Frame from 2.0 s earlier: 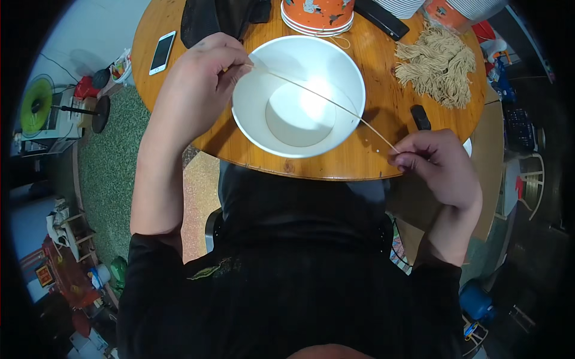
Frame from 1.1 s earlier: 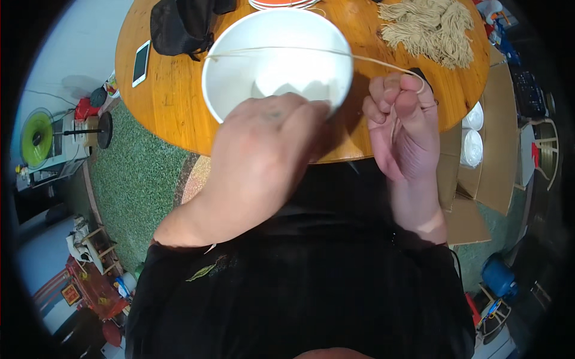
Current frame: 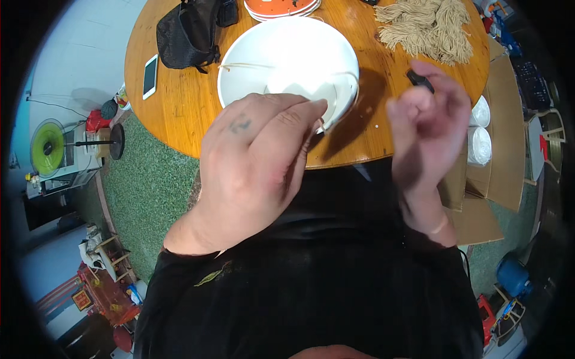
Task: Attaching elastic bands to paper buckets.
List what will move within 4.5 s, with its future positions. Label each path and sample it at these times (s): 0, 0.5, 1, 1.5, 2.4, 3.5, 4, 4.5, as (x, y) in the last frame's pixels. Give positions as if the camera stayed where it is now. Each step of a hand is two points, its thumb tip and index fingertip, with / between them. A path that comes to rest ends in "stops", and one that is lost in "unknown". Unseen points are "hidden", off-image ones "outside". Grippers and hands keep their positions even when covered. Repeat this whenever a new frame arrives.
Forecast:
orange paper bucket with white inside: (288, 72) (301, 67) (269, 81) (259, 82) (262, 78) (265, 82) (269, 97) (277, 85)
tan elastic string: (337, 74) (346, 82) (333, 78) (325, 90) (328, 90) (327, 93) (331, 96) (342, 104)
left hand: (304, 126)/(317, 106) (339, 138)/(348, 93) (300, 146)/(301, 132) (301, 140)/(303, 110) (304, 136)/(306, 101) (295, 109)/(303, 89) (312, 142)/(314, 100) (316, 141)/(332, 126)
right hand: (385, 98)/(422, 68) (359, 119)/(362, 118) (352, 115)/(352, 105) (326, 130)/(335, 127) (322, 127)/(332, 124) (327, 131)/(333, 130) (331, 136)/(336, 132) (338, 145)/(341, 141)

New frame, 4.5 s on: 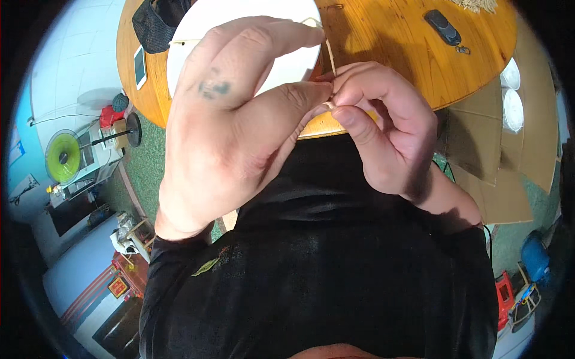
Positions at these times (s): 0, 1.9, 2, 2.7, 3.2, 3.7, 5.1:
orange paper bucket with white inside: (247, 45) (251, 41) (249, 41) (248, 35) (248, 35) (238, 38) (239, 32)
tan elastic string: (330, 52) (326, 35) (327, 36) (333, 36) (333, 30) (331, 17) (326, 59)
left hand: (302, 106)/(318, 83) (274, 71)/(295, 45) (273, 70)/(293, 46) (284, 76)/(291, 68) (273, 59)/(277, 54) (260, 58)/(272, 54) (316, 89)/(320, 43)
right hand: (332, 108)/(336, 102) (323, 79)/(324, 74) (322, 79)/(323, 74) (321, 81)/(325, 75) (331, 81)/(334, 72) (346, 62)/(349, 54) (341, 68)/(366, 61)

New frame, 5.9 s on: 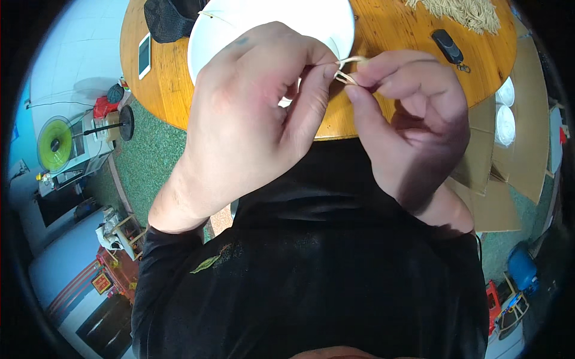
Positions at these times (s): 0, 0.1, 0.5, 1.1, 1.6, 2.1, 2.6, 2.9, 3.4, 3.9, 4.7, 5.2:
orange paper bucket with white inside: (271, 31) (270, 33) (273, 34) (279, 33) (273, 38) (275, 38) (273, 40) (272, 41) (269, 36) (269, 41) (274, 43) (273, 53)
tan elastic string: (349, 70) (344, 70) (344, 72) (349, 82) (344, 81) (352, 91) (343, 71) (337, 71) (351, 66) (334, 74) (342, 67) (359, 70)
left hand: (325, 71)/(323, 66) (323, 72)/(318, 67) (326, 80)/(337, 65) (325, 84)/(331, 81) (330, 86)/(327, 76) (338, 97)/(344, 84) (323, 72)/(326, 70) (326, 71)/(332, 70) (319, 80)/(325, 74) (300, 49)/(291, 51) (291, 78)/(301, 68) (327, 59)/(346, 40)
right hand: (354, 96)/(384, 80) (356, 93)/(384, 85) (353, 94)/(389, 88) (353, 100)/(391, 121) (357, 93)/(397, 99) (356, 97)/(389, 81) (356, 84)/(377, 74) (351, 77)/(353, 66) (360, 80)/(353, 64) (367, 96)/(362, 84) (361, 65)/(345, 57) (342, 98)/(326, 88)

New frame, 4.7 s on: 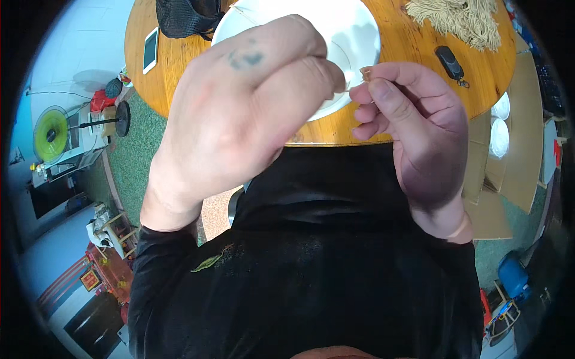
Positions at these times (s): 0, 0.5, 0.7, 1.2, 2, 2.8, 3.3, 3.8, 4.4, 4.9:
orange paper bucket with white inside: (298, 49) (300, 59) (301, 63) (282, 52) (287, 45) (290, 45) (288, 45) (288, 47) (292, 44) (293, 60)
tan elastic string: (359, 79) (375, 83) (381, 85) (353, 61) (361, 71) (382, 77) (380, 74) (374, 94) (376, 91) (371, 68)
left hand: (311, 84)/(324, 76) (355, 72)/(375, 58) (345, 69)/(353, 48) (338, 115)/(340, 101) (329, 102)/(335, 95) (347, 97)/(344, 91) (343, 97)/(343, 90) (345, 100)/(352, 90) (350, 88)/(355, 79) (313, 111)/(326, 102)
right hand: (378, 79)/(361, 69) (358, 108)/(343, 97) (360, 103)/(348, 96) (369, 104)/(350, 93) (364, 104)/(357, 89) (381, 109)/(374, 98) (376, 107)/(374, 94) (368, 106)/(374, 102) (371, 102)/(377, 99) (399, 95)/(413, 89)

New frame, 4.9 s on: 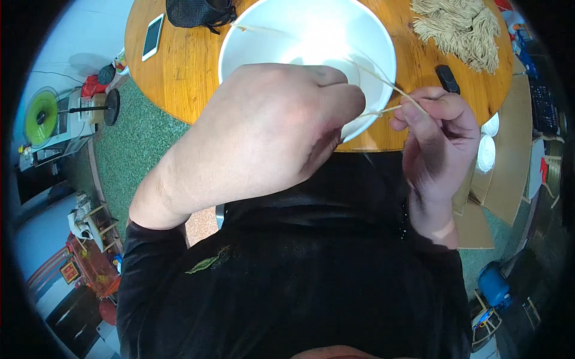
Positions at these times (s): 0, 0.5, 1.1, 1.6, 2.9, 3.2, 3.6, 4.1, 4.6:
orange paper bucket with white inside: (307, 63) (314, 63) (322, 59) (346, 93) outside outside stops
tan elastic string: (385, 82) (350, 80) (335, 64) (193, 48) hidden hidden hidden hidden hidden
left hand: (323, 116)/(339, 108) (362, 152)/(368, 119) (338, 145)/(338, 135) (179, 71)/(185, 60) (277, 87)/(262, 75) (274, 89)/(261, 78) (277, 88)/(262, 77) (274, 88)/(261, 79) (272, 94)/(247, 73)
right hand: (405, 109)/(420, 105) (385, 140)/(399, 136) (369, 156)/(390, 139) (362, 211)/(460, 85) unknown

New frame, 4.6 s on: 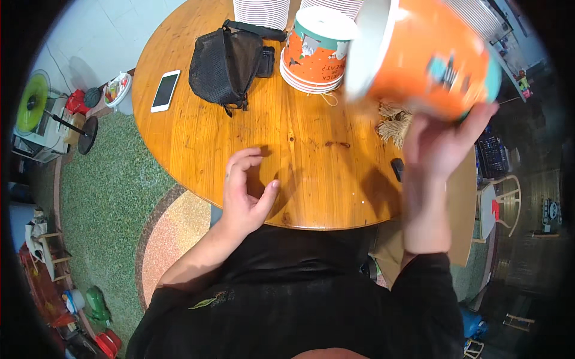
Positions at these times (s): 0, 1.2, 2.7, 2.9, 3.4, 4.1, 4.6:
orange paper bucket with white inside: (422, 56) (285, 134) stops
tan elastic string: hidden hidden hidden hidden (401, 150) (344, 190) (354, 172)
left hand: (275, 182)/(260, 161) (279, 188)/(301, 172) (315, 226)/(322, 218) (310, 226)/(316, 217) (311, 225)/(318, 216) (311, 210)/(316, 203) (310, 212)/(319, 217)
right hand: (489, 99)/(465, 62) (424, 127)/(428, 121) (415, 134)/(415, 131) (410, 134)/(409, 129) (406, 139)/(407, 138) (339, 196)/(344, 195) (314, 225)/(317, 201)

